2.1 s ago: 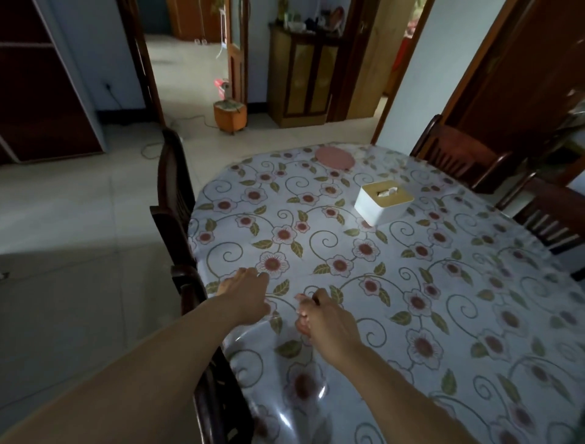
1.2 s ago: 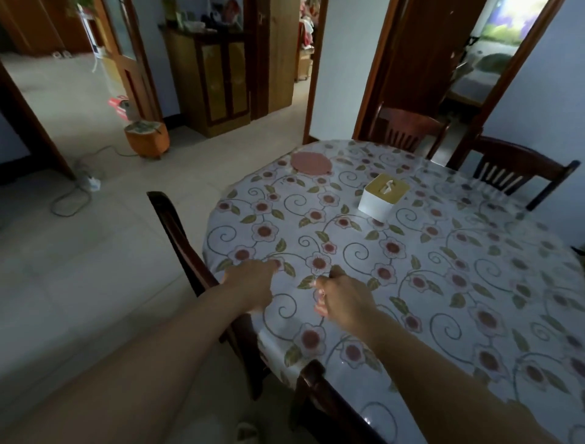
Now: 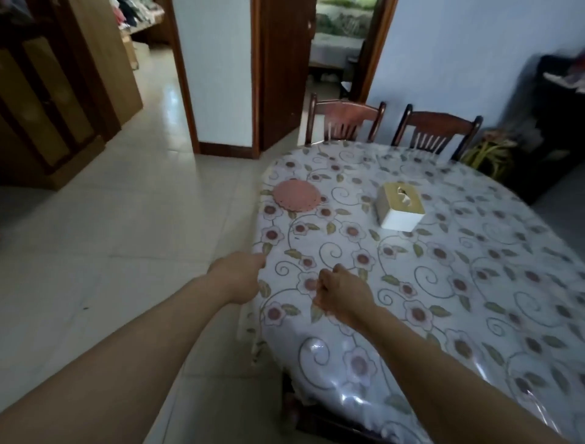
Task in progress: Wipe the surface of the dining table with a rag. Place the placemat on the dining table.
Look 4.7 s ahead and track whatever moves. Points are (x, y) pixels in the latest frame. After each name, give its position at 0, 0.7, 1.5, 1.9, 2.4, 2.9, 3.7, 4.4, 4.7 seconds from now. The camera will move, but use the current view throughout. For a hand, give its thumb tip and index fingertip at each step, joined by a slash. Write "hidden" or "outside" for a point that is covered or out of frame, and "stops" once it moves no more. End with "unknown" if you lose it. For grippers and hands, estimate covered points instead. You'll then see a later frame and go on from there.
crumpled pinkish-brown rag: (320, 298) (321, 285) (305, 294) (305, 294) (305, 294) (305, 294) (305, 294) hidden hidden
round pink lace placemat: (296, 195) (296, 195) (296, 195) (296, 195) (294, 200) (293, 215) (311, 175) (332, 135) (339, 126)
left hand: (259, 276)/(265, 257) (287, 230)/(300, 227) (281, 205)/(298, 207) (275, 170)/(287, 174) (292, 174)/(297, 176) (293, 185)/(297, 186) (300, 144)/(302, 145) (314, 94)/(322, 102) (324, 86)/(326, 88)
right hand: (318, 289)/(323, 282) (321, 263)/(329, 258) (292, 233)/(318, 227) (293, 193)/(315, 185) (296, 193)/(310, 197) (298, 199)/(309, 211) (315, 150)/(323, 146) (333, 105)/(345, 97) (340, 94)/(349, 88)

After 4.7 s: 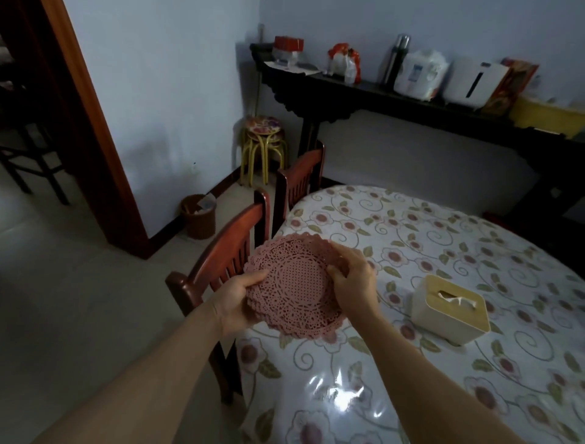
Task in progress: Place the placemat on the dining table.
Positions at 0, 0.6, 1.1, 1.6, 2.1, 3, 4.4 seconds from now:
round pink lace placemat: (298, 284) (330, 274) (332, 317) (331, 325) stops
round pink lace placemat: hidden (282, 272) (269, 273) (292, 269) (312, 254) (361, 218) (359, 227)
round pink lace placemat: hidden hidden hidden hidden hidden (307, 231) (408, 282)
left hand: (271, 273)/(286, 274) (268, 266)/(275, 261) (261, 266)/(258, 255) (281, 264)/(284, 254) (292, 252)/(297, 243) (310, 207)/(305, 206) (395, 264)/(373, 259)
right hand: (331, 267)/(328, 243) (356, 268)/(356, 256) (360, 306)/(361, 299) (318, 259)/(336, 266) (328, 263)/(350, 253) (376, 228)/(377, 218) (439, 289)/(455, 285)

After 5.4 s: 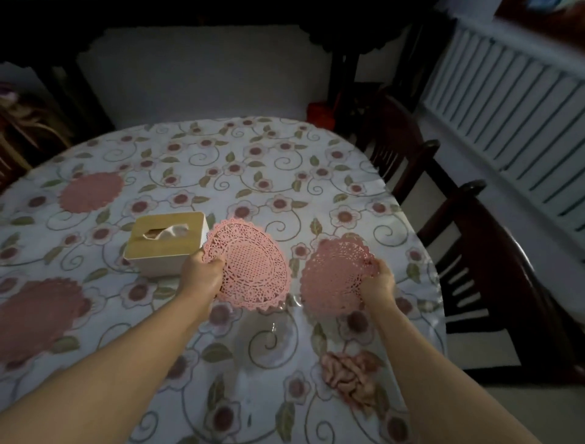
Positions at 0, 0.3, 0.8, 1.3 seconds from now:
round pink lace placemat: (339, 276) (336, 292) (338, 303) (338, 303)
round pink lace placemat: (247, 264) (259, 274) (275, 260) (306, 211)
left hand: (221, 253)/(216, 251) (235, 263)/(230, 259) (247, 245)/(229, 242) (277, 204)/(261, 200)
right hand: (375, 283)/(367, 261) (356, 288)/(366, 270) (301, 266)/(311, 264) (337, 225)/(338, 203)

